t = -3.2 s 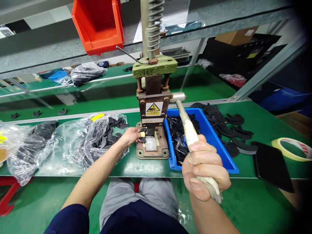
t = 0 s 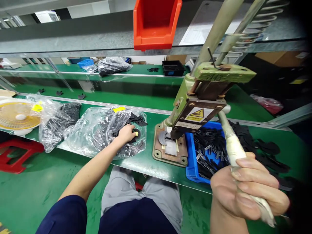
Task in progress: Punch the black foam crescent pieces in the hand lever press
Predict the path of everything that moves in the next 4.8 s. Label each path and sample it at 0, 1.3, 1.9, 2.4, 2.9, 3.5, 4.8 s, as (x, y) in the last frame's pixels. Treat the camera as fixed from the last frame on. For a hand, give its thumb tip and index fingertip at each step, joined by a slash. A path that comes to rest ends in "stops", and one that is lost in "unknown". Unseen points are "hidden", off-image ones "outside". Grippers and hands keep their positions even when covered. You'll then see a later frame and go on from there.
tape-wrapped press lever: (235, 150) (232, 149) (230, 149) (227, 150) (228, 147) outside (283, 112)
black foam crescent piece: (162, 137) (162, 137) (162, 137) (162, 137) (162, 137) (159, 137) (161, 185)
black foam crescent piece: (135, 133) (146, 133) (166, 135) (165, 136) (163, 135) (160, 133) (160, 184)
left hand: (135, 134)/(135, 130) (142, 136)/(144, 132) (168, 137)/(166, 134) (165, 138)/(165, 133) unknown
right hand: (245, 203)/(245, 193) (238, 189)/(242, 193) (239, 187)/(240, 191) (238, 187)/(240, 190) (233, 187)/(240, 191) unknown

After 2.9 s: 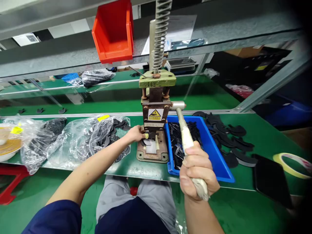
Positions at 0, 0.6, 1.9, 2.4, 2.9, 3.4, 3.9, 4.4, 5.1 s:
tape-wrapped press lever: (187, 139) (230, 102) (209, 104) stops
black foam crescent piece: (147, 142) (138, 139) (138, 185) (137, 162) (126, 159) (114, 139) (118, 155) (118, 177) (125, 186)
black foam crescent piece: (142, 137) (137, 136) (134, 184) (134, 159) (123, 156) (110, 136) (114, 152) (115, 175) (121, 184)
right hand: (180, 173)/(186, 176) (186, 131)/(225, 101) (130, 183)/(132, 190) (138, 168)/(133, 174) (135, 174)/(135, 176) (137, 175)/(136, 174) (120, 149)/(116, 145) (115, 173)/(112, 174) (117, 185)/(119, 190)

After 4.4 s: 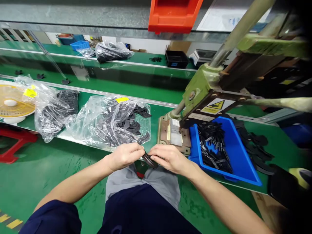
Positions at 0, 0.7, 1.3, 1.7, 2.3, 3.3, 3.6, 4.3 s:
black foam crescent piece: (149, 161) (161, 172) (161, 174) (162, 176) (159, 180) (163, 174) (163, 172) (155, 159)
black foam crescent piece: (150, 159) (161, 169) (160, 165) (161, 163) (156, 165) (158, 160) (159, 158) (152, 153)
left hand: (140, 153)/(145, 153) (154, 167)/(155, 168) (157, 163)/(153, 170) (161, 166)/(158, 166) (158, 168)/(152, 170) (160, 164)/(156, 166) (158, 162)/(155, 167) (153, 165)/(150, 158)
right hand: (152, 157)/(146, 157) (157, 169)/(154, 174) (157, 171)/(156, 175) (162, 170)/(155, 174) (155, 174)/(154, 177) (159, 166)/(156, 172) (160, 164)/(154, 171) (156, 158)/(153, 160)

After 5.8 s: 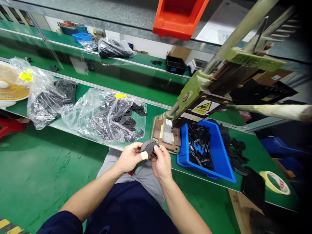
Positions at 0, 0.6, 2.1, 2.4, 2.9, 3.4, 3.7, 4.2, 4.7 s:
left hand: (151, 156)/(149, 150) (148, 151)/(148, 151) (148, 146)/(145, 149) (148, 148)/(146, 151) (149, 148)/(146, 151) (145, 144)/(145, 149) (149, 153)/(149, 146) (147, 151)/(146, 145) (147, 145)/(145, 145)
right hand: (155, 146)/(154, 152) (158, 147)/(156, 148) (152, 152)/(150, 149) (154, 152)/(152, 150) (155, 150)/(150, 150) (154, 152)/(151, 149) (156, 152)/(154, 146) (155, 147)/(154, 144) (153, 146)/(153, 144)

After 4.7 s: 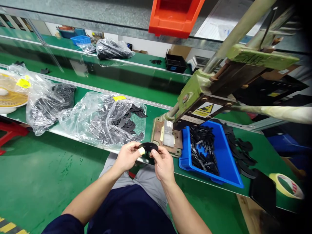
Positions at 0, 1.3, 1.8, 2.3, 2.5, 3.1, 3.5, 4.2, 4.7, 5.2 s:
black foam crescent piece: (149, 148) (103, 81) (105, 85) (102, 82) stops
black foam crescent piece: (148, 146) (103, 79) (105, 84) (102, 82) stops
black foam crescent piece: hidden hidden hidden hidden hidden hidden (127, 123) (157, 155) (172, 168) (166, 164)
small black plastic clip: hidden hidden hidden hidden hidden hidden (204, 149) (202, 156) (176, 169) (170, 165)
left hand: (145, 150)/(144, 149) (101, 79)/(100, 79) (100, 80)/(98, 81) (112, 101)/(113, 99) (122, 126)/(126, 125) (125, 123)/(126, 122) (127, 125)/(127, 125) (162, 156)/(165, 156) (168, 170)/(173, 169) (165, 167)/(164, 163)

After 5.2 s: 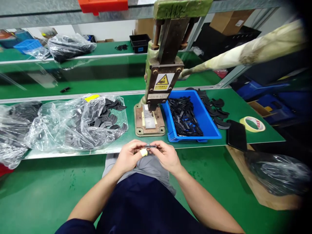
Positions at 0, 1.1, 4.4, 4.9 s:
black foam crescent piece: (149, 147) (147, 154) (115, 105) (119, 107)
small black plastic clip: (153, 147) (151, 155) hidden hidden
left hand: (147, 150)/(147, 147) (144, 156)/(146, 153) (110, 107)/(111, 107) (123, 112)/(122, 108)
right hand: (151, 148)/(149, 146) (149, 157)/(147, 154) unknown

